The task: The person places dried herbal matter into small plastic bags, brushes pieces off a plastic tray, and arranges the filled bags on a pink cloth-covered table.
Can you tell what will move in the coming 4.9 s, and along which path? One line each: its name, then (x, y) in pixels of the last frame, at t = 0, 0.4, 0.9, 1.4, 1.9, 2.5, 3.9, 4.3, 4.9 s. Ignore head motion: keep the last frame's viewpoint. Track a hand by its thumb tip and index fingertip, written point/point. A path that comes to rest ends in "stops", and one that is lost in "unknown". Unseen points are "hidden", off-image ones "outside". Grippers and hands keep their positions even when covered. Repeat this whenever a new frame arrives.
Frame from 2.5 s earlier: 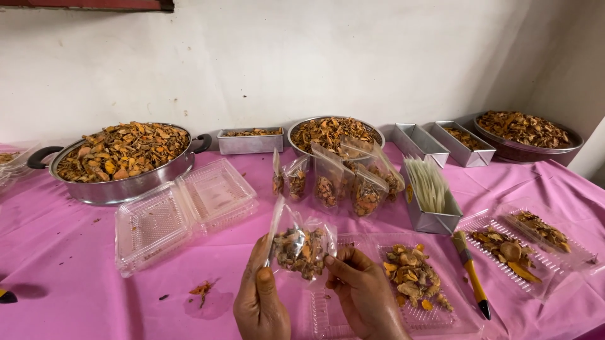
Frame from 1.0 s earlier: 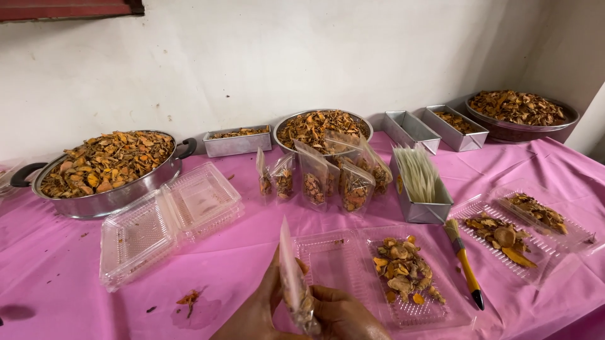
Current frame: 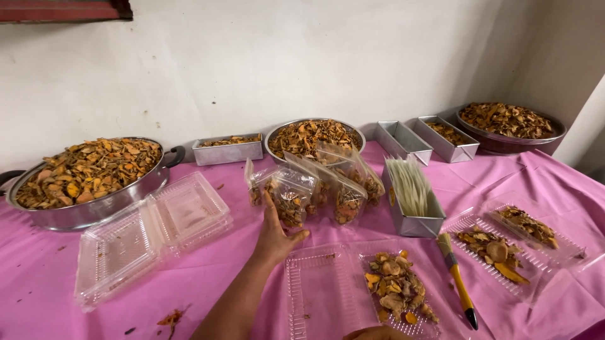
small clear zip bag of dried herbs: (289, 199) (299, 208) stops
yellow-handled paintbrush: (457, 278) (457, 278) (457, 278) (457, 278) (453, 283) (475, 287) (380, 257) (385, 255) (386, 269)
open clear plastic clamshell tray: (357, 295) (357, 295) (321, 313) (315, 314) (322, 310) (322, 310) (322, 305) stops
small heap of dried herb slices: (397, 286) (397, 286) (397, 286) (397, 286) (397, 286) (397, 286) (359, 312) (362, 317) (368, 317)
left hand: (313, 233)/(264, 188) (292, 249)/(279, 220) (253, 293)/(248, 269) (323, 282)/(332, 279) (345, 281)/(358, 270) (351, 274)/(348, 272) outside outside outside

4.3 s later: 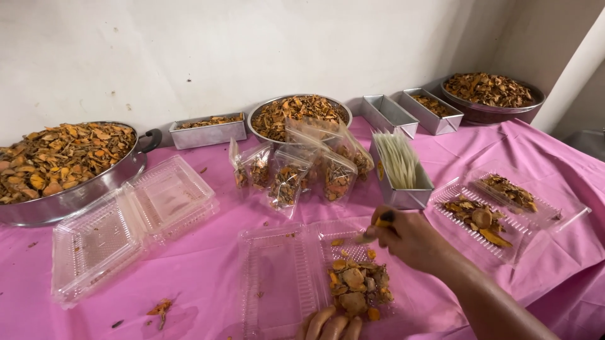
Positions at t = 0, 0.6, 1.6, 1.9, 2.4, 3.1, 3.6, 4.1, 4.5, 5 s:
yellow-handled paintbrush: (380, 224) (388, 238) (510, 268) (518, 294) (504, 278) (490, 277) (520, 288) (461, 296) (503, 272) (508, 282)
open clear plastic clamshell tray: (317, 280) (322, 279) (349, 278) stops
small heap of dried herb slices: (358, 287) (364, 286) (390, 294) stops
orange dried herb slice: hidden hidden hidden (359, 249) (365, 249) (285, 282) (281, 278) stops
tan dried herb slice: hidden hidden hidden hidden hidden hidden hidden (353, 240) (345, 252) (313, 258)
left hand: (355, 321)/(358, 318) (359, 325)/(359, 316) (355, 274)/(360, 275) (352, 256)/(362, 253) (353, 250)/(352, 243) (270, 276)/(275, 276) (331, 277)/(339, 281) (339, 246)/(344, 236) (332, 255)/(336, 246) (320, 271)/(325, 268)
right hand: (372, 230)/(378, 240) (377, 243)/(375, 249) (450, 263)/(438, 256) (423, 275)/(411, 269) (446, 250)/(433, 260) (467, 261)/(454, 265) (480, 275)/(468, 275) (410, 283)/(402, 282) (469, 252)/(455, 252) (464, 265)/(450, 264)

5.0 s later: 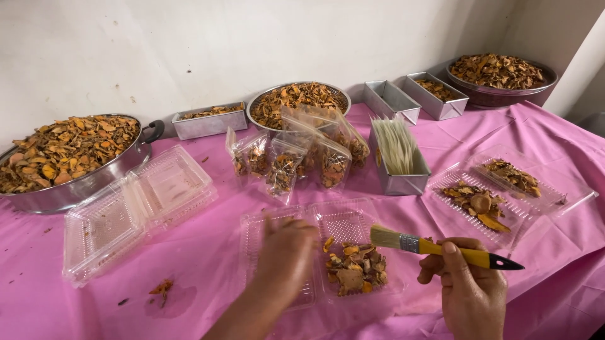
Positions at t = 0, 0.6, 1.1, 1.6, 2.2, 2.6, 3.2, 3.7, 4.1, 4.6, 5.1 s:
yellow-handled paintbrush: (442, 250) (433, 255) (443, 260) (451, 263) (440, 262) (443, 265) (411, 264) (438, 252) (443, 260) (457, 263) (411, 265)
tan dried herb slice: (302, 240) (268, 246) stops
left hand: (311, 254)/(317, 251) (350, 244)/(360, 240) (266, 248)/(283, 241) (336, 251)/(346, 264) (293, 239)/(291, 242) (328, 270)/(330, 274) (340, 237)/(347, 230) (324, 234)/(326, 234) (322, 256)/(334, 239) (358, 246)/(364, 250) (339, 239)/(343, 232)
right hand: (450, 247)/(438, 247) (437, 259)/(426, 255) (445, 256)/(440, 256) (452, 260)/(442, 254) (442, 260)/(433, 257) (445, 261)/(436, 258) (413, 267)/(400, 263) (440, 253)/(430, 247) (446, 257)/(436, 254) (460, 258)/(448, 255) (414, 264)/(403, 260)

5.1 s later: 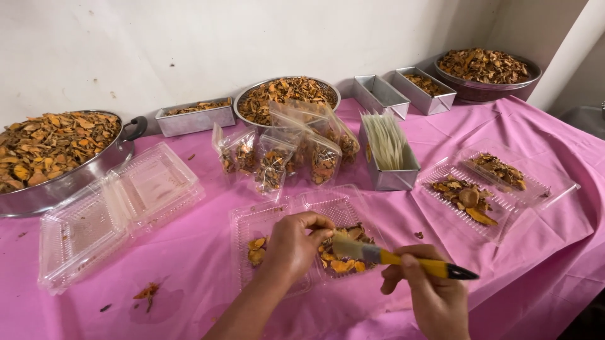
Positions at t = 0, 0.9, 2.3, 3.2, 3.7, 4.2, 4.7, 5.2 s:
yellow-handled paintbrush: (402, 261) (439, 260) (423, 256) (420, 251) (435, 249) (452, 257) (406, 249) (420, 251)
left hand: (330, 235)/(334, 228) (325, 252)/(335, 253) (261, 259)/(285, 229) (331, 237)/(333, 233) (235, 248)/(249, 253) (328, 236)/(340, 248) (316, 234)/(319, 228) (253, 257)/(262, 263)
right hand: (405, 259)/(393, 256) (442, 255)/(432, 254) (425, 252)/(416, 252) (422, 252)/(413, 246) (438, 244)/(430, 242) (456, 252)/(445, 250) (414, 249)/(400, 249) (426, 247)/(412, 244)

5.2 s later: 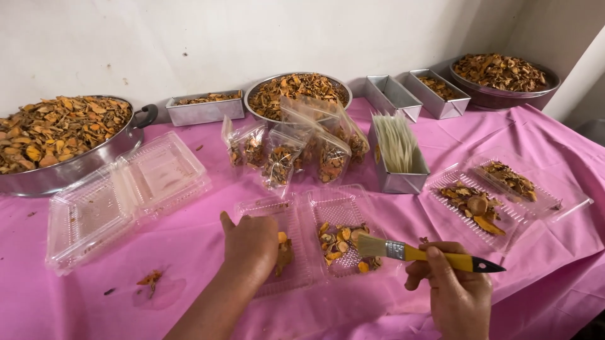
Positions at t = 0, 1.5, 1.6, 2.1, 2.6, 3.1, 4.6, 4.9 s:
yellow-handled paintbrush: (427, 256) (399, 245) (401, 247) (435, 248) (437, 251) (382, 247) (394, 246) (423, 241)
left hand: (258, 251)/(266, 257) (330, 227)/(335, 215) (327, 227)/(327, 221) (317, 246)/(318, 251) (343, 234)/(343, 238) (312, 237)/(316, 234) (333, 235)/(333, 231) (276, 232)/(279, 243)
right hand: (434, 253)/(419, 249) (406, 245)/(394, 240) (405, 244)/(394, 243) (441, 244)/(429, 242) (442, 248)/(429, 245) (387, 244)/(377, 242) (401, 246)/(389, 241) (427, 238)/(419, 235)

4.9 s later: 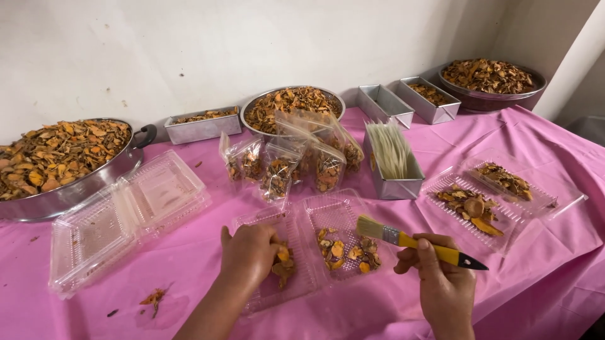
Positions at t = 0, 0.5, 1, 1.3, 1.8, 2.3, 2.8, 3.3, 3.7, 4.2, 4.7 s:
yellow-handled paintbrush: (420, 245) (431, 253) (400, 257) (416, 257) (411, 254) (426, 254) (408, 263) (420, 248) (429, 250) (436, 253) (430, 252)
left hand: (275, 244)/(278, 255) (327, 257)/(332, 258) (337, 239)/(343, 247) (346, 251)/(342, 247) (309, 244)/(304, 245) (345, 272)/(342, 280) (334, 249)/(352, 242) (323, 247)/(323, 236) (283, 253)/(303, 243) (327, 255)/(333, 259) (330, 274)/(344, 260)
right hand: (423, 242)/(415, 239) (436, 251)/(423, 247) (404, 258)/(395, 253) (422, 255)/(411, 250) (414, 251)/(403, 251) (432, 249)/(421, 248) (410, 263)/(401, 261) (424, 247)/(414, 247) (433, 245)/(422, 246) (441, 248)/(431, 250) (435, 247)/(424, 244)

